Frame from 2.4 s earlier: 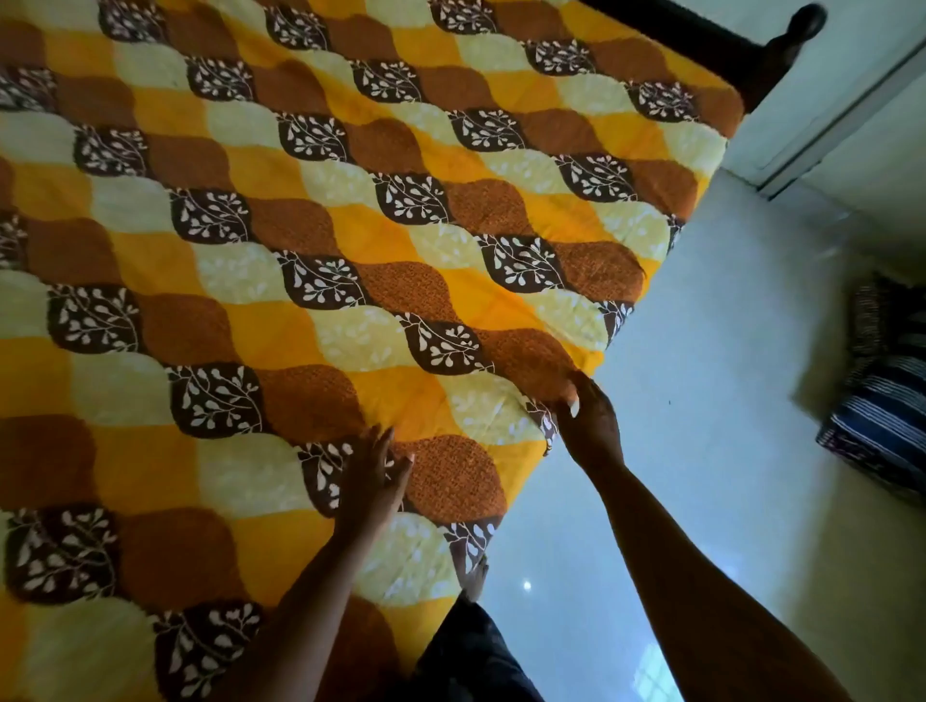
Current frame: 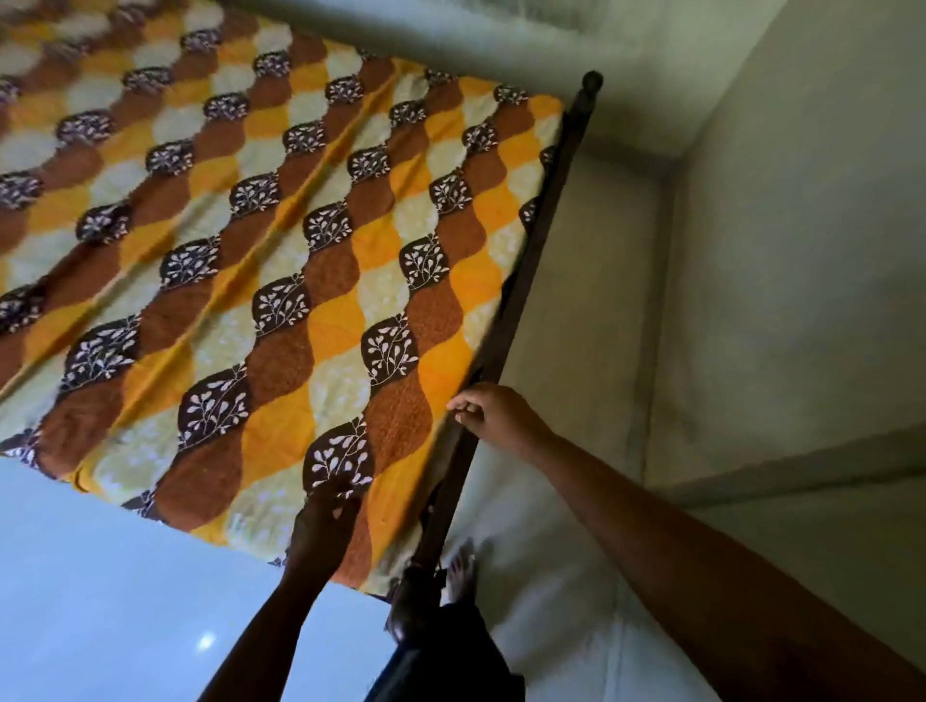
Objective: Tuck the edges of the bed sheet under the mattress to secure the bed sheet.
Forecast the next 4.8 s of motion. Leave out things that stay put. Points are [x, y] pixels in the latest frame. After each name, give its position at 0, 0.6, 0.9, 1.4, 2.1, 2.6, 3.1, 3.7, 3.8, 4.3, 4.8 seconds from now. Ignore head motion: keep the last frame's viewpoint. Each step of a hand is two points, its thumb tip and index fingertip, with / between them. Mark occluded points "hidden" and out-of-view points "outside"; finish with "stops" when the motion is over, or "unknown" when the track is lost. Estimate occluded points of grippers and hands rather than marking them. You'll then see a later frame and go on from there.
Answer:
orange and brown patterned bed sheet: [268, 261] [300, 271] [309, 249] [326, 237] [333, 249] [315, 306] [297, 345] [296, 357] [290, 358] [239, 309] [106, 263]
left hand: [351, 499]/[349, 480] [415, 454]/[398, 442] [441, 465]/[426, 453] [432, 460]/[413, 462] [383, 490]/[387, 494] [348, 575]/[371, 575] [382, 598]/[386, 600] [330, 581]/[349, 583] [332, 579]/[347, 583] [188, 539]/[177, 551] [74, 454]/[69, 481]
right hand: [459, 417]/[451, 410] [451, 385]/[442, 389] [454, 387]/[445, 389] [451, 383]/[445, 385] [450, 408]/[445, 408] [405, 510]/[378, 508] [411, 525]/[408, 525] [392, 518]/[362, 514] [379, 519]/[354, 515] [261, 422]/[248, 424] [58, 366]/[25, 349]

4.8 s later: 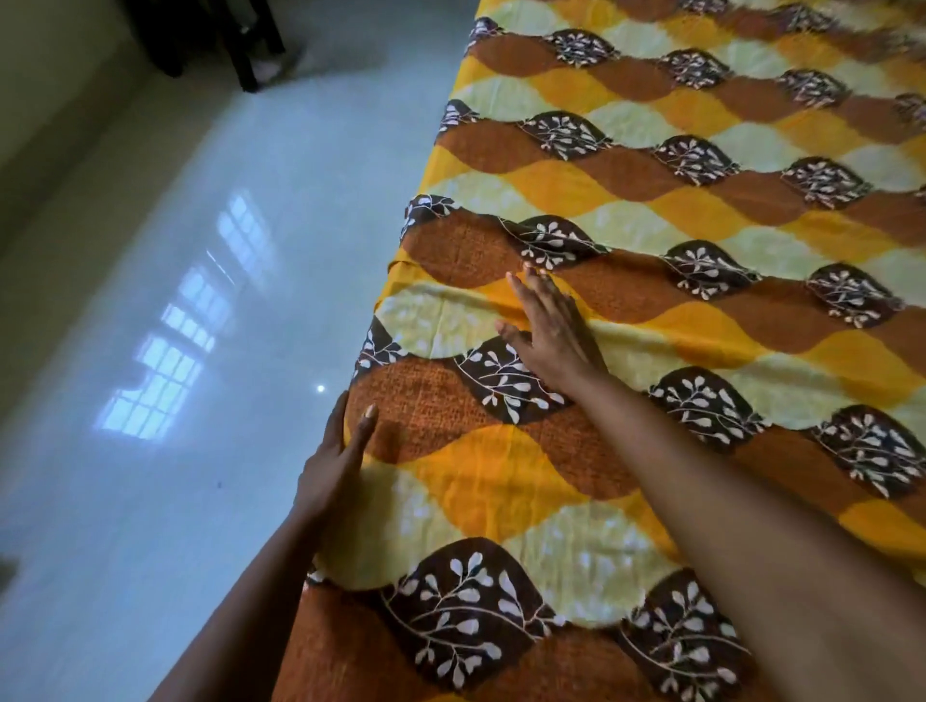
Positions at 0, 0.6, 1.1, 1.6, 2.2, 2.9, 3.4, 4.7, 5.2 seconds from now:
orange and brown patterned bed sheet: [666, 326] [627, 348] [629, 289] [649, 363] [814, 698] outside outside outside outside
left hand: [372, 411]/[354, 389] [330, 393]/[373, 409] [375, 297]/[410, 330] [352, 387]/[361, 380] outside outside outside outside outside
right hand: [494, 324]/[509, 278] [442, 435]/[432, 373] [458, 274]/[472, 229] [392, 491]/[370, 433] outside outside outside outside outside

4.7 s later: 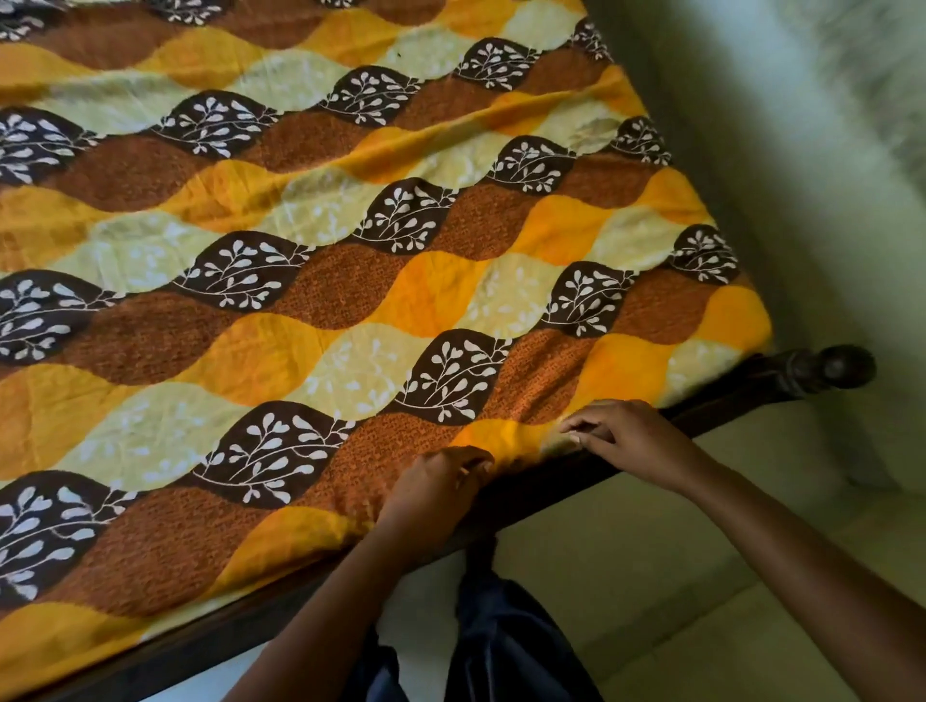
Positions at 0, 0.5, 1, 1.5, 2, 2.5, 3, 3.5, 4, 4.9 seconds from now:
orange and brown patterned bed sheet: [333, 275] [473, 234] [509, 220] [502, 229] [500, 243] [493, 205] [493, 203] [527, 189] [597, 209] [638, 222]
left hand: [495, 455]/[503, 447] [679, 387]/[664, 364] [712, 387]/[701, 401] [648, 408]/[647, 405] [663, 405]/[631, 409] [650, 286]/[613, 256] [641, 298]/[606, 262] [646, 293]/[610, 258] [765, 340]/[733, 334] [753, 355]/[761, 369]
right hand: [583, 433]/[569, 424] [743, 389]/[736, 376] [740, 372]/[736, 372] [723, 381]/[708, 389] [701, 391]/[708, 408] [574, 192]/[561, 162] [637, 161]/[655, 140] [710, 233]/[700, 246] [772, 348]/[760, 335] [776, 348]/[752, 355]

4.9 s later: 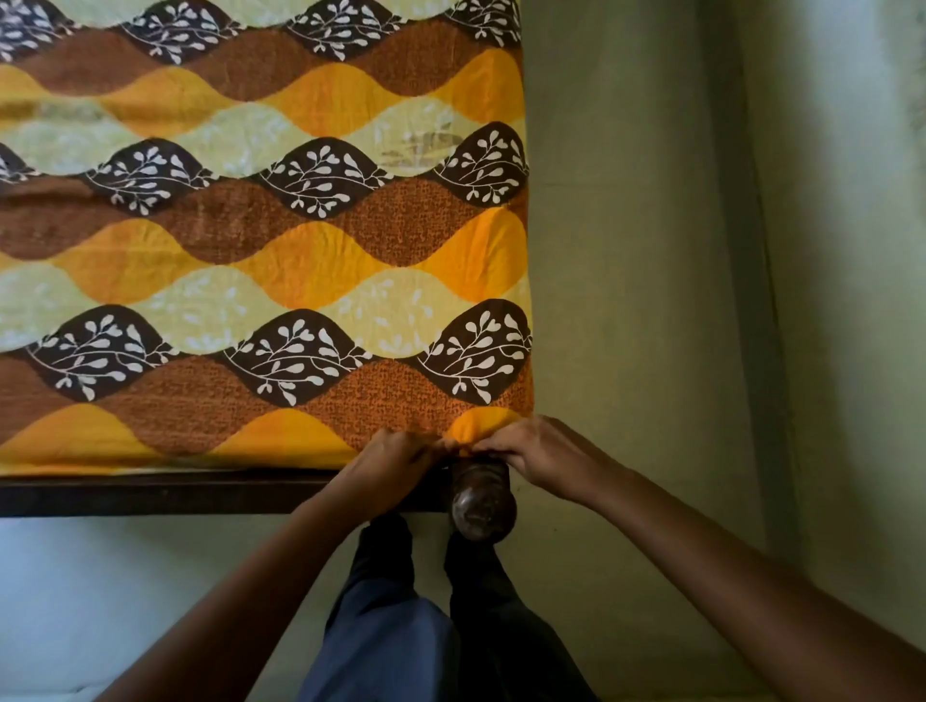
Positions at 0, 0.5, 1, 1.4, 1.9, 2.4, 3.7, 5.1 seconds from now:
orange and brown patterned bed sheet: [268, 232] [183, 216] [83, 213] outside outside [370, 115] [370, 115] outside
right hand: [491, 449]/[469, 446] [313, 450]/[302, 420] [236, 460]/[234, 453] [209, 451]/[223, 459] outside outside outside outside

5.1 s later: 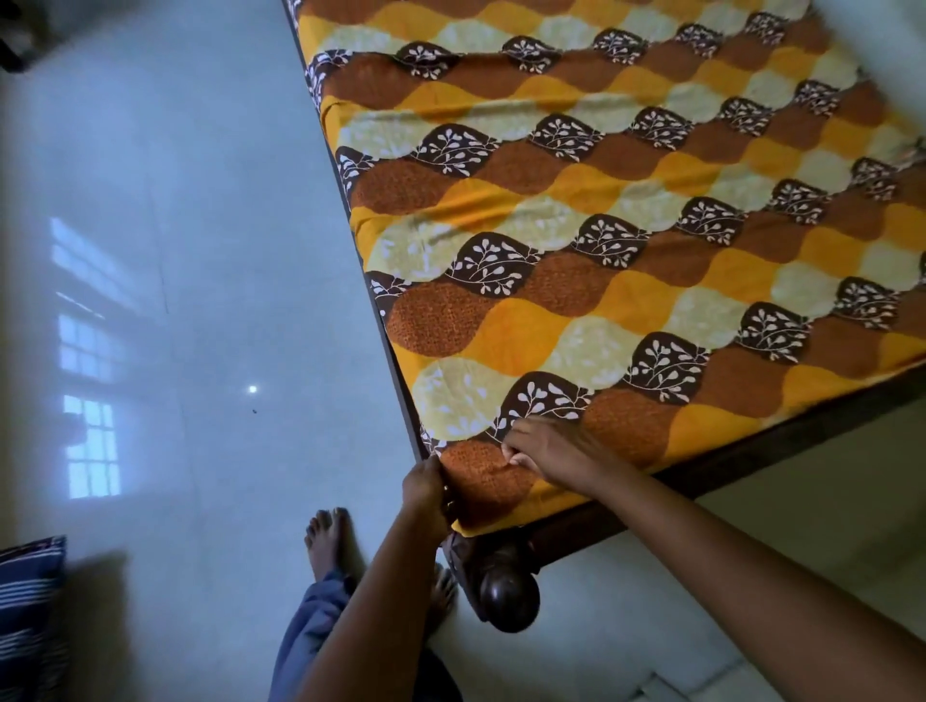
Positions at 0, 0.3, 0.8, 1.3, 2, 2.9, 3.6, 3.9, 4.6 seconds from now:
orange and brown patterned bed sheet: [615, 224] [624, 237] [617, 252] [634, 248] [685, 238] [679, 248] [678, 253] [686, 261] [698, 268]
left hand: [441, 457]/[458, 463] [442, 509]/[454, 533] [432, 468]/[449, 485] [479, 446]/[467, 462] [621, 486]/[627, 464] [719, 419]/[705, 402] [753, 414]/[744, 406] [755, 409]/[743, 401] [590, 487]/[591, 473]
right hand: [517, 457]/[504, 452] [524, 496]/[512, 492] [581, 473]/[574, 465] [616, 463]/[603, 448] [685, 435]/[669, 434] [758, 400]/[733, 384] [782, 400]/[763, 389] [783, 405]/[764, 388] [663, 456]/[648, 452]

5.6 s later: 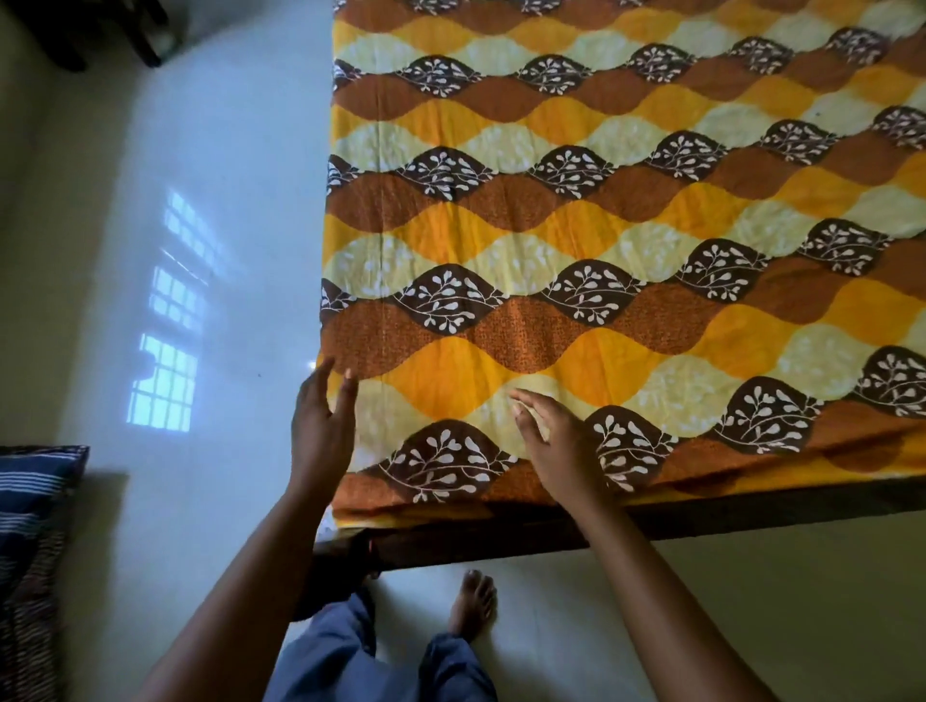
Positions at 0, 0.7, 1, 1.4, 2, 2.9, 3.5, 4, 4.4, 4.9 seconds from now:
orange and brown patterned bed sheet: [615, 261] [492, 239] [490, 203] [483, 194] [448, 220] [436, 260] [431, 258] [401, 262] [429, 253] [551, 163]
left hand: [344, 365]/[330, 348] [310, 345]/[350, 340] [286, 274]/[315, 274] [289, 265]/[344, 260] [280, 369]/[296, 369] [342, 387]/[341, 390] [283, 380]/[356, 383] [264, 386]/[318, 389] unknown
right hand: [508, 400]/[504, 376] [338, 313]/[375, 284] [388, 233]/[418, 208] [355, 226]/[397, 197] [305, 311]/[290, 312] [331, 349]/[329, 358] [336, 371]/[367, 364] [279, 346]/[287, 354] [291, 323]/[291, 328] [391, 417]/[392, 414]

